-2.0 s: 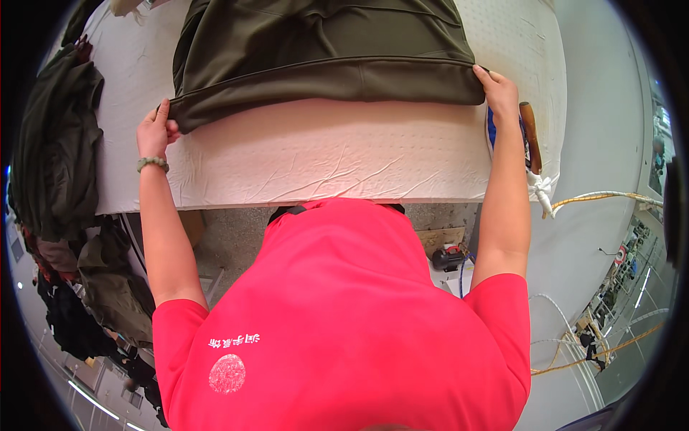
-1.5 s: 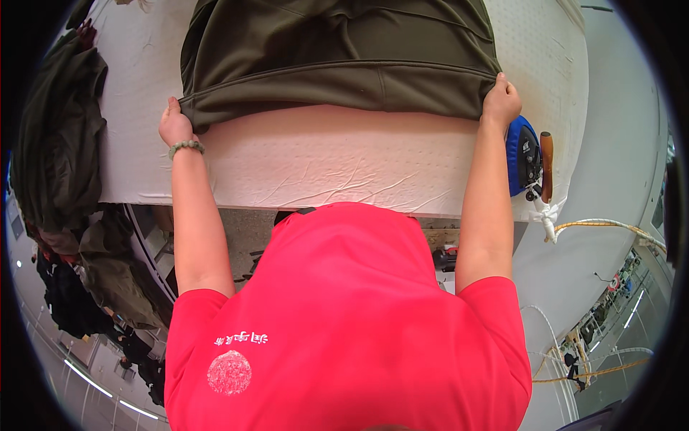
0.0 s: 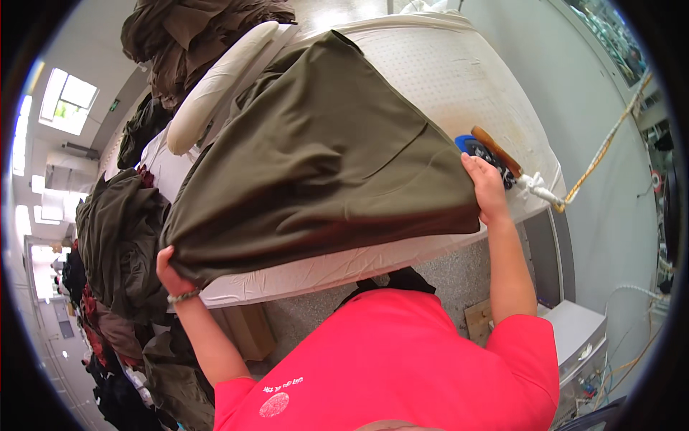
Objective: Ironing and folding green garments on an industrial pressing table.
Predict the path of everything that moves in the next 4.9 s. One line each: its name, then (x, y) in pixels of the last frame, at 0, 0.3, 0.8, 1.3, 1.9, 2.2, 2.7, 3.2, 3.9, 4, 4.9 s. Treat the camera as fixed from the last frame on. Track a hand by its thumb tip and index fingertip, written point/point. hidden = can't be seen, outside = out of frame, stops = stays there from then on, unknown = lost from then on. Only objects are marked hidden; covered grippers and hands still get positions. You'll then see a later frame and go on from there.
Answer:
olive green garment: (318, 167) (336, 203) (327, 191) (329, 191) (338, 194) (350, 199) (345, 206) stops
blue steam iron with wooden handle: (490, 157) (490, 157) (490, 157) (490, 157) (490, 157) (490, 157) (479, 160) (466, 189) (440, 142) (436, 133) (405, 80)
left hand: (172, 249)/(182, 231) (203, 285)/(207, 268) (250, 265)/(250, 266) (291, 139)/(287, 129) (338, 43)/(341, 41) (358, 58)/(360, 51) (378, 213)/(378, 199) (367, 235)/(368, 229) (359, 240)/(361, 234) (358, 240)/(360, 233) (352, 238)/(354, 232)
right hand: (462, 159)/(457, 170) (475, 236)/(474, 242) (438, 195)/(444, 202) (444, 197)/(446, 209) (454, 212)/(454, 219) (462, 210)/(465, 211) (482, 154)/(494, 144) (473, 182)/(481, 172) (444, 129)/(454, 127) (438, 120)/(451, 119) (400, 65)/(413, 68)

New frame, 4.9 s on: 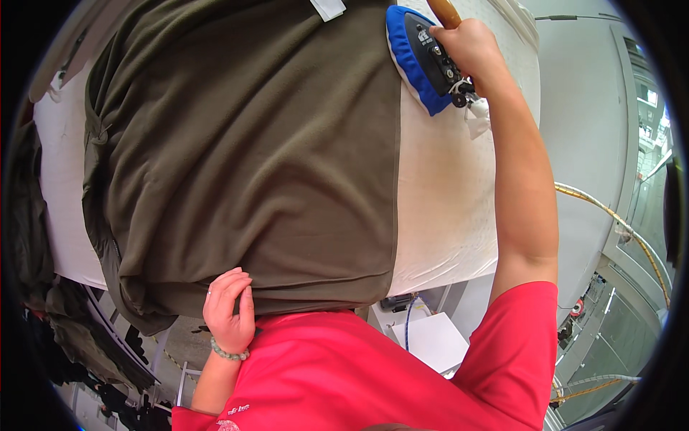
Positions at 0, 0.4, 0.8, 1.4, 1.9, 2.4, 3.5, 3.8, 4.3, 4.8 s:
olive green garment: (248, 156) (248, 156) (248, 156) (248, 156) (248, 156) (248, 156) (248, 156) (248, 156) (248, 156) (226, 159)
blue steam iron with wooden handle: (423, 56) (422, 48) (416, 123) (405, 222) (413, 132) (447, 173) (440, 180) (441, 174) (448, 179) (448, 179)
right hand: (432, 31)/(446, 47) (426, 11)/(442, 24) (432, 104)/(448, 110) (422, 231)/(431, 212) (426, 117)/(439, 126) (468, 166)/(474, 161) (468, 174)/(474, 174) (463, 173)/(470, 170) (382, 242)/(393, 234) (377, 268)/(374, 273)

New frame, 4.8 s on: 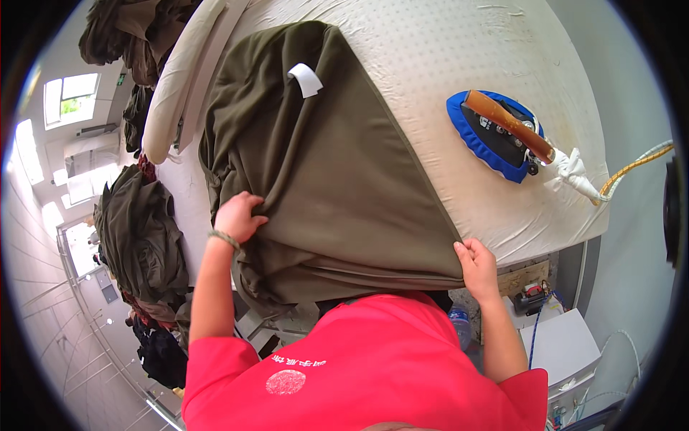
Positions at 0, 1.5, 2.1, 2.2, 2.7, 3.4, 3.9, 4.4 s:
blue steam iron with wooden handle: (496, 133) (491, 132) (395, 54) (389, 51) (413, 94) (424, 120) (392, 56) (398, 91)
left hand: (252, 194)/(257, 187) (313, 206)/(307, 190) (318, 276)/(318, 267) (317, 277)/(318, 269) (329, 272)/(329, 266) (339, 276)/(339, 270) (323, 272)/(323, 266) (325, 274)/(325, 268)
right hand: (457, 243)/(457, 250) (490, 122)/(504, 109) (377, 36)/(396, 32) (371, 35)/(390, 34) (398, 76)/(420, 68) (417, 102)/(432, 91) (363, 34)/(384, 32) (382, 69)/(404, 64)

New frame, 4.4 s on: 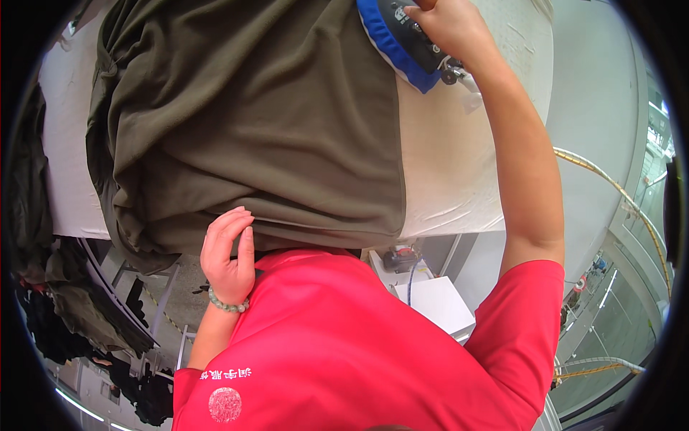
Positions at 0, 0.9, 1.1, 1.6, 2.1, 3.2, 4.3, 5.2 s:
olive green garment: (248, 124) (248, 124) (248, 124) (248, 124) (248, 124) (248, 124) (248, 124) (268, 87)
blue steam iron with wooden handle: (401, 38) (405, 142) (411, 155) (417, 203) (421, 173) (480, 103) (480, 112) (487, 120)
right hand: (416, 13)/(434, 22) (419, 137)/(433, 128) (424, 156)/(436, 145) (429, 218)/(434, 197) (432, 188)/(437, 164) (490, 88)/(494, 94) (489, 102)/(493, 105) (387, 174)/(396, 171)

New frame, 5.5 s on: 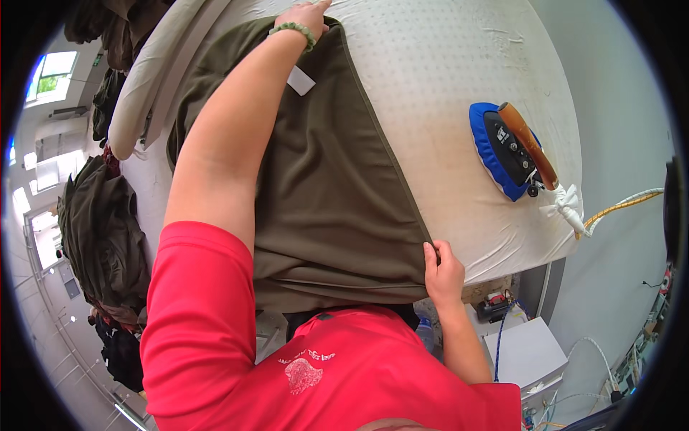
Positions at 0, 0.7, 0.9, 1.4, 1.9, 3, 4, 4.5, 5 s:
olive green garment: (318, 178) (317, 176) (317, 176) (297, 174) (285, 180) (307, 200) (305, 218) (305, 229) (310, 214)
blue steam iron with wooden handle: (506, 149) (506, 149) (502, 148) (433, 92) (391, 48) (410, 103) (445, 172) (482, 233) (501, 179)
left hand: (322, 19)/(326, 7) (336, 87)/(331, 62) (267, 164)/(244, 152) (241, 190)/(237, 192) (230, 204)/(225, 207) (304, 237)/(302, 229) unknown
right hand: (426, 247)/(434, 247) (512, 188)/(525, 174) (520, 147)/(533, 131) (427, 74)/(447, 77) (373, 26)/(397, 29) (400, 82)/(422, 77) (448, 167)/(456, 151) (497, 245)/(488, 222) (509, 186)/(519, 167)

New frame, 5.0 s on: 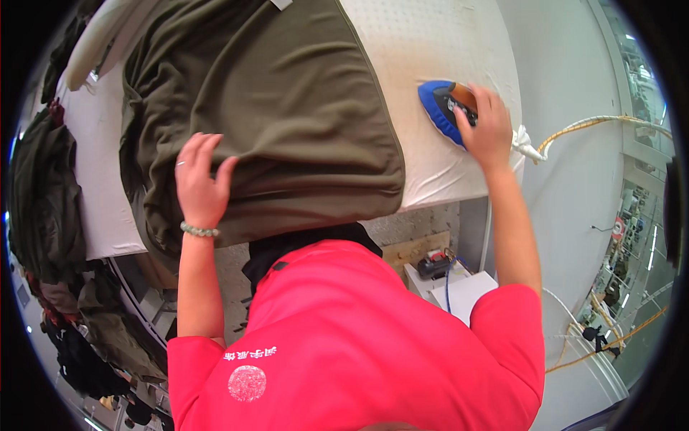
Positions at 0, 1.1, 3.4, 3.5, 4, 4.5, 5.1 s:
olive green garment: (264, 124) (254, 104) hidden hidden (232, 74) (218, 22) (237, 75)
blue steam iron with wooden handle: (449, 110) (463, 119) stops
left hand: (219, 157)/(208, 141) (139, 111)/(126, 121) unknown
right hand: (459, 108)/(468, 92) (368, 55)/(385, 46) unknown

